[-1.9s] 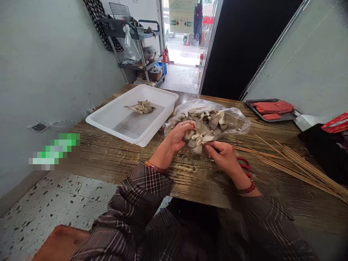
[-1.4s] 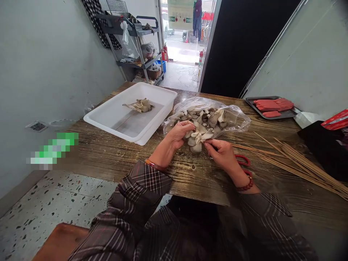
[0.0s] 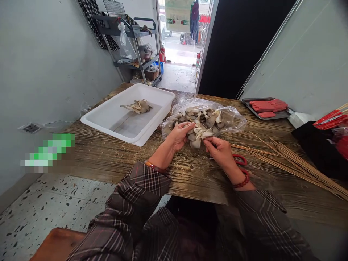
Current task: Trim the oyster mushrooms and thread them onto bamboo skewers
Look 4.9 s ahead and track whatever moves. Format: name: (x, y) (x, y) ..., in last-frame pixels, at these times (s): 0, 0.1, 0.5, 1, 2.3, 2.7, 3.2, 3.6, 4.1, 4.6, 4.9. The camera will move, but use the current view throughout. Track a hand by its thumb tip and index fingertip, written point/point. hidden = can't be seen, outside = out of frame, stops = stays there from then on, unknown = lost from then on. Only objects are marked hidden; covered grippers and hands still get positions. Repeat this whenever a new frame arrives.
bamboo skewer with oyster mushrooms: (200, 135) (199, 134) (198, 131) (200, 129) (200, 128) (200, 131) (200, 133) (202, 133) (222, 121) (226, 119) (224, 119)
left hand: (200, 123)/(196, 126) (199, 123)/(195, 125) (198, 122)/(193, 124) (200, 123)/(195, 123) (203, 128)/(196, 121) (204, 131)/(198, 126) (196, 124)/(193, 125) (200, 126)/(196, 127) (189, 119)/(190, 120) (202, 132)/(206, 130) (207, 131)/(206, 133)
right hand: (204, 141)/(202, 145) (204, 141)/(201, 143) (205, 141)/(201, 141) (206, 138)/(200, 138) (205, 139)/(200, 139) (205, 141)/(202, 141) (203, 143)/(202, 144) (205, 141)/(202, 144) (225, 131)/(222, 131) (230, 129)/(225, 128) (227, 129)/(222, 130)

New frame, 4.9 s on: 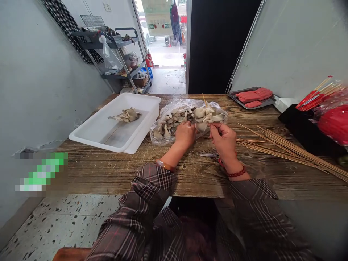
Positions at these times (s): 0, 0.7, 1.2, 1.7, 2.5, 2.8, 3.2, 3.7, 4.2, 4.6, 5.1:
bamboo skewer with oyster mushrooms: (207, 116) (197, 123) (195, 124) (189, 132) (189, 132) (189, 132) (189, 132) (192, 128) (192, 128) (211, 116) (205, 116)
small gray oyster mushroom: hidden (178, 122) (175, 120) (177, 115) (178, 117) (178, 116) (180, 116) (189, 119) (190, 118) hidden hidden
left hand: (196, 130)/(196, 132) (178, 118)/(174, 115) (173, 116)/(169, 119) (174, 117)/(169, 116) (176, 117)/(172, 118) (177, 117)/(172, 119) (179, 119)/(176, 119) (188, 124)/(185, 123) (186, 120)/(186, 124) (186, 126)/(188, 126) (189, 131)/(189, 132)
right hand: (211, 126)/(207, 127) (203, 132)/(201, 132) (202, 133)/(199, 135) (196, 140)/(194, 142) (197, 139)/(194, 141) (197, 139)/(194, 142) (196, 140)/(194, 142) (197, 137)/(195, 140) (198, 137)/(196, 138) (213, 125)/(211, 125) (209, 128)/(206, 128)

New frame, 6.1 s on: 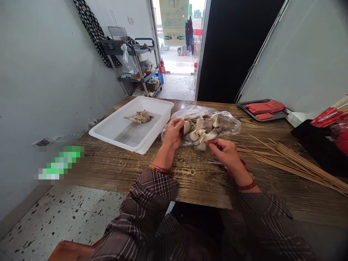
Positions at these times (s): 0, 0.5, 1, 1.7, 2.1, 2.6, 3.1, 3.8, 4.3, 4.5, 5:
bamboo skewer with oyster mushrooms: (202, 136) (202, 136) (202, 136) (202, 136) (202, 136) (202, 137) (201, 135) (207, 130) (219, 123) stops
gray oyster mushroom piece: (186, 127) (187, 127) (186, 126) (185, 126) (186, 127) (189, 128) (193, 127) (198, 124) hidden hidden hidden
left hand: (186, 119)/(182, 120) (189, 122)/(186, 119) (188, 121)/(186, 121) (188, 120)/(184, 122) (189, 121)/(185, 123) (192, 124)/(190, 125) (194, 122)/(194, 127) (191, 121)/(192, 123) (201, 136)/(204, 135) (199, 137)/(205, 135) (199, 132)/(197, 132)
right hand: (209, 145)/(206, 146) (209, 145)/(206, 147) (209, 145)/(206, 146) (209, 145)/(206, 147) (209, 145)/(206, 148) (209, 144)/(206, 147) (208, 145)/(205, 147) (213, 139)/(212, 140) (225, 134)/(225, 133) (224, 134)/(223, 133) (223, 134)/(222, 134)

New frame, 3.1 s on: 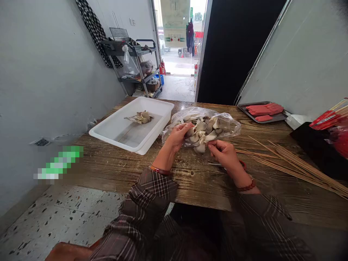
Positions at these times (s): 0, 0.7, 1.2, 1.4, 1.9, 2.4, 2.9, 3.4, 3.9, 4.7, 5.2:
bamboo skewer with oyster mushrooms: (201, 136) (207, 131) (219, 124) (218, 125) (217, 124) (207, 131) (227, 123) (226, 120) stops
slender pale oyster mushroom: hidden hidden hidden hidden (198, 132) (189, 124) hidden hidden hidden hidden hidden
left hand: (195, 124)/(194, 128) (192, 122)/(193, 124) (201, 137)/(204, 136) (199, 139)/(205, 137) (199, 133)/(197, 134) (190, 124)/(189, 118) (197, 139)/(201, 136) (199, 129)/(199, 130) (199, 125)/(200, 125) (203, 119)/(199, 120) (196, 118)/(195, 124)
right hand: (208, 146)/(205, 148) (213, 140)/(212, 141) (225, 135)/(225, 135) (224, 135)/(223, 135) (223, 135)/(222, 135) (215, 141)/(214, 142) (231, 133)/(229, 133) (231, 133)/(228, 133) (231, 132)/(227, 132) (232, 132)/(229, 132) (233, 132)/(230, 132)

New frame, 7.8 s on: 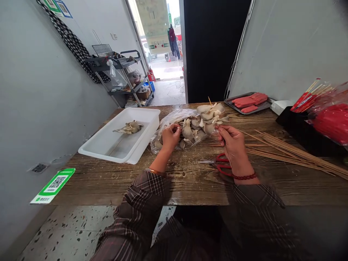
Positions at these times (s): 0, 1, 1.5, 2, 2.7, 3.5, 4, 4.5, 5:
bamboo skewer with oyster mushrooms: (213, 117) (210, 118) (209, 119) (208, 119) (189, 135) (186, 142) stops
large fan-shaped oyster mushroom: hidden hidden hidden (190, 135) (167, 121) (173, 123) (173, 124) (174, 126) (176, 127)
left hand: (179, 128)/(181, 129) (177, 132)/(178, 132) (185, 129)/(188, 126) (186, 128)/(188, 126) (165, 129)/(161, 126) (169, 128)/(169, 126) (169, 128)/(168, 126) (169, 129)/(167, 131) (173, 131)/(171, 132)
right hand: (218, 129)/(217, 128) (216, 130)/(216, 129) (215, 130)/(214, 130) (214, 130)/(213, 130) (198, 143)/(198, 144) (193, 149)/(195, 150) stops

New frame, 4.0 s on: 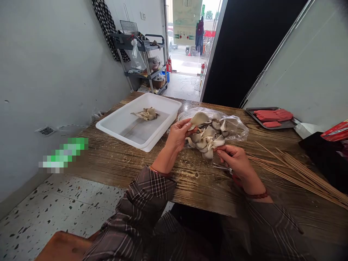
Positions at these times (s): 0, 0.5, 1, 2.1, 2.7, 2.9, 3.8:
left hand: (195, 123)/(192, 120) (197, 125)/(190, 125) (199, 127)/(194, 127) (196, 122)/(199, 126) (199, 126)/(197, 127) (199, 124)/(198, 128) (202, 126)/(200, 131)
right hand: (215, 151)/(214, 153) (217, 153)/(215, 155) (215, 151)/(213, 155) (213, 148)/(213, 153) (211, 150)/(208, 149) stops

